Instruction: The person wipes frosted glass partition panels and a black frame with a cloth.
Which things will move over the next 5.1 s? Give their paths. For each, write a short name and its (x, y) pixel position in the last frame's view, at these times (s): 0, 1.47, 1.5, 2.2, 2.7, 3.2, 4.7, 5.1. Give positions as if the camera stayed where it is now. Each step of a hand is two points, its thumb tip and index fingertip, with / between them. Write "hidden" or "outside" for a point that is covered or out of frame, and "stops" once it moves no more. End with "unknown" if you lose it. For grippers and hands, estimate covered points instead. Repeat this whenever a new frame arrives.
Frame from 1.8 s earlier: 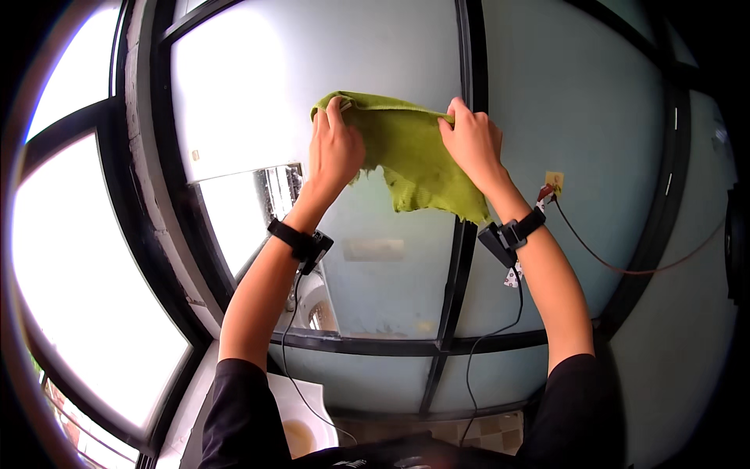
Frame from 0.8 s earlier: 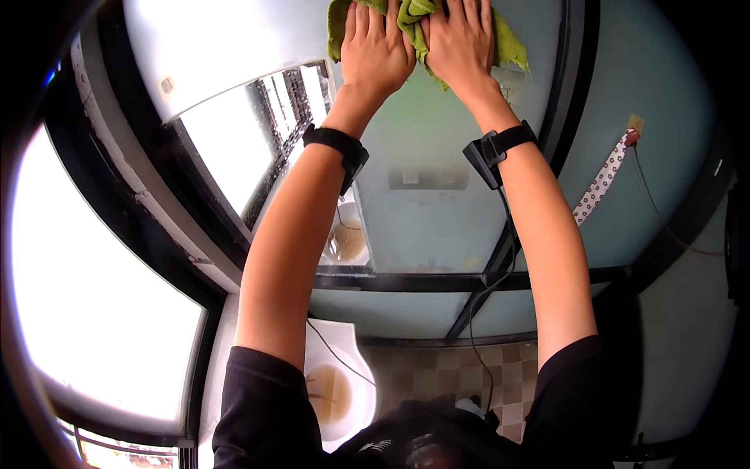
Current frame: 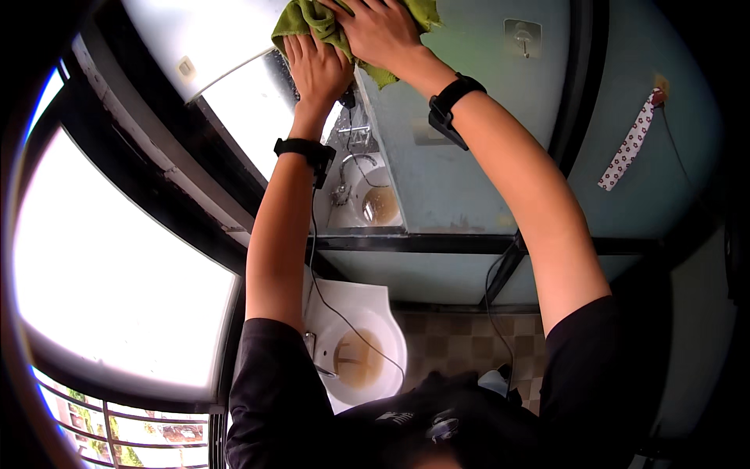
torn green cleaning cloth: (330, 23) (290, 84) (286, 85) (359, 198) (342, 170) (251, 101) hidden (314, 208)
left hand: (347, 34)/(314, 6) (301, 80)/(275, 58) (298, 77)/(271, 56) (372, 212)/(356, 197) (368, 194)/(345, 180) (280, 126)/(250, 113) (287, 171)/(265, 164) (345, 217)/(331, 211)
right hand: (341, 18)/outside (295, 73)/(279, 45) (293, 71)/(277, 42) (364, 217)/(349, 199) (343, 188)/(321, 173) (249, 114)/(230, 94) (251, 166)/(232, 155) (306, 219)/(302, 207)

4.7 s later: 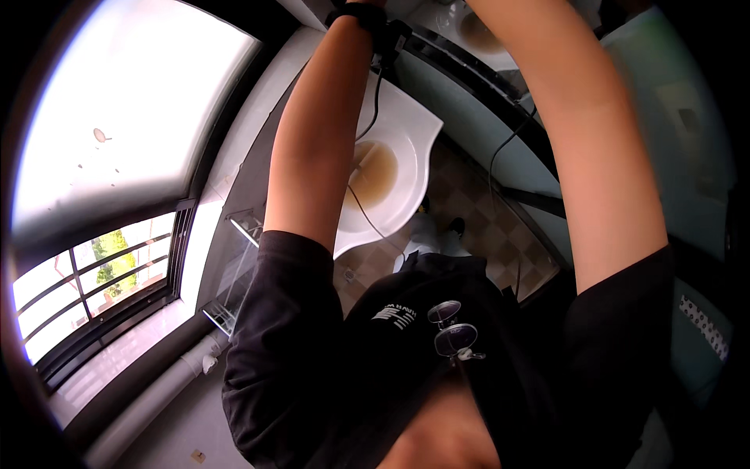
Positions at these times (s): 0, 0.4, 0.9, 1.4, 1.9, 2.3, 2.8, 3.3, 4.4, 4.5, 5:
torn green cleaning cloth: hidden outside (568, 75) (552, 284) (462, 325) (468, 343) (500, 371) (524, 451) (531, 441) (535, 444) outside
left hand: outside (444, 25)/(428, 7) (507, 95)/(512, 71) (492, 300)/(500, 291) (433, 335)/(454, 323) (439, 358)/(454, 347) (476, 380)/(495, 368) (522, 454)/(527, 457) (566, 449)/(571, 448) (566, 450)/(572, 450) outside

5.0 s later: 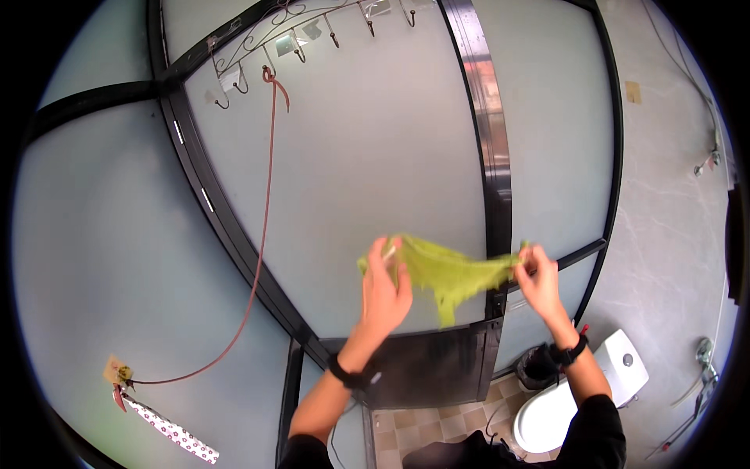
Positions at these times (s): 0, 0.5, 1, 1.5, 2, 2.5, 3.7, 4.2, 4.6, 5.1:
torn green cleaning cloth: (448, 272) (449, 157) (433, 149) (426, 137) (416, 85) (439, 130) (321, 124) (233, 159) (261, 212) (352, 156)
left hand: (400, 264)/(384, 236) (420, 166)/(406, 131) (402, 171)/(398, 134) (403, 150)/(387, 119) (406, 86)/(373, 63) (434, 143)/(424, 105) (321, 140)/(297, 110) (232, 170)/(208, 152) (264, 219)/(247, 204) (350, 165)/(327, 137)
right hand: (518, 260)/(522, 253) (485, 147)/(497, 119) (460, 134)/(467, 110) (448, 119)/(458, 95) (444, 84)/(454, 64) (449, 130)/(449, 102) (329, 122)/(324, 98) (240, 159)/(235, 139) (274, 215)/(261, 200) (366, 154)/(357, 136)

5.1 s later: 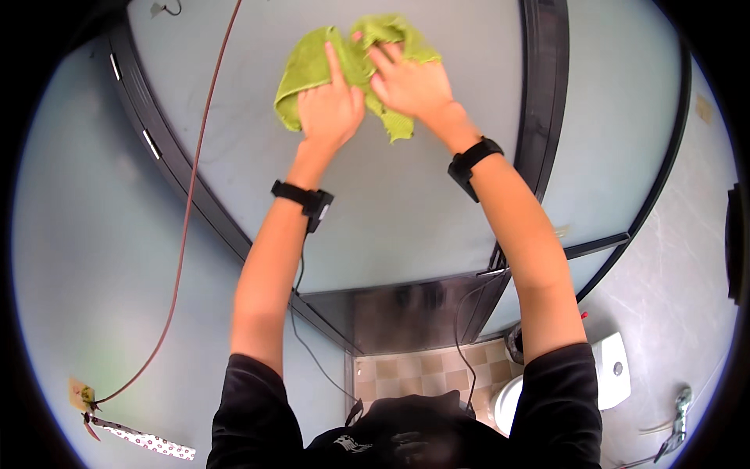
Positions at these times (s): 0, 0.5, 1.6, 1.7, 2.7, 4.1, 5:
torn green cleaning cloth: (356, 70) (463, 74) (268, 99) (252, 107) (287, 209) (396, 83) (468, 216)
left hand: (353, 83)/(323, 43) (454, 63)/(435, 38) (238, 97)/(207, 90) (228, 97)/(200, 91) (293, 222)/(273, 202) (366, 81)/(359, 48) (449, 231)/(461, 208)
right hand: (377, 69)/(367, 43) (474, 50)/(487, 21) (264, 85)/(274, 52) (254, 90)/(263, 59) (306, 220)/(294, 209) (431, 52)/(454, 25) (467, 213)/(494, 186)

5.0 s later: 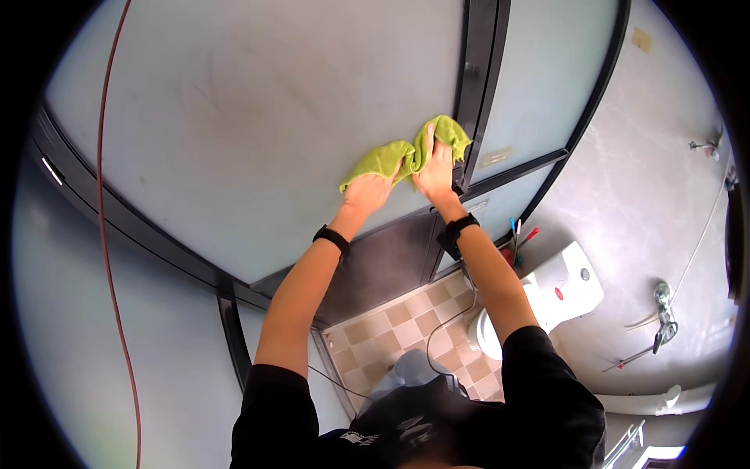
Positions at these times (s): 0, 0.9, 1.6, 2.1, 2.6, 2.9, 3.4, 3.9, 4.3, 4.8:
torn green cleaning cloth: (410, 156) (423, 43) (422, 155) (290, 99) (212, 188) (271, 255) (231, 157) (282, 156) (339, 221) (349, 65)
left hand: (393, 176)/(401, 149) (405, 63)/(397, 27) (386, 183)/(393, 156) (253, 118)/(248, 94) (204, 198)/(177, 179) (271, 261)/(251, 248) (230, 163)/(211, 138) (274, 161)/(258, 136) (330, 232)/(330, 214) (343, 64)/(328, 28)
right hand: (408, 153)/(433, 120) (468, 16)/outside (451, 139)/(467, 114) (316, 77)/(349, 38) (221, 192)/(208, 155) (279, 251)/(262, 234) (244, 160)/(226, 135) (295, 158)/(283, 125) (357, 222)/(341, 205) (363, 61)/(368, 22)

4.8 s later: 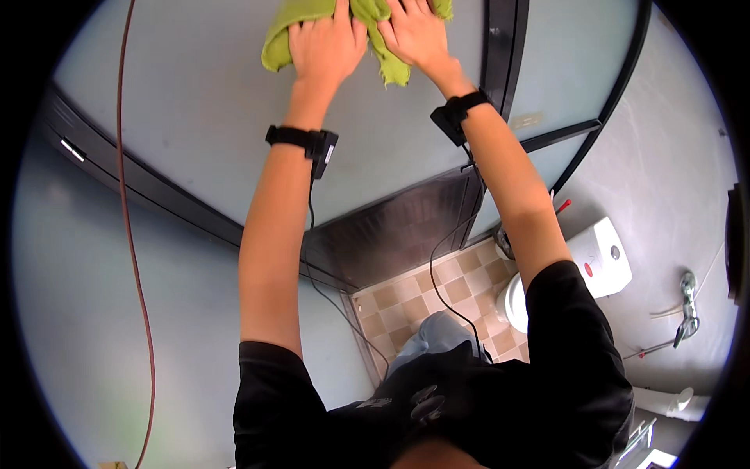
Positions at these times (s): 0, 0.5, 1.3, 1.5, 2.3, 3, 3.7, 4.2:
torn green cleaning cloth: (366, 23) (427, 98) (415, 197) (438, 214) (560, 169) outside hidden hidden
left hand: (358, 23)/outside (418, 109)/(419, 81) (410, 220)/(408, 198) (402, 246)/(403, 228) (509, 183)/(511, 162) outside unknown
right hand: (380, 20)/outside (426, 93)/(465, 73) (428, 202)/(430, 173) (466, 198)/(468, 171) (598, 139)/(602, 123) outside unknown

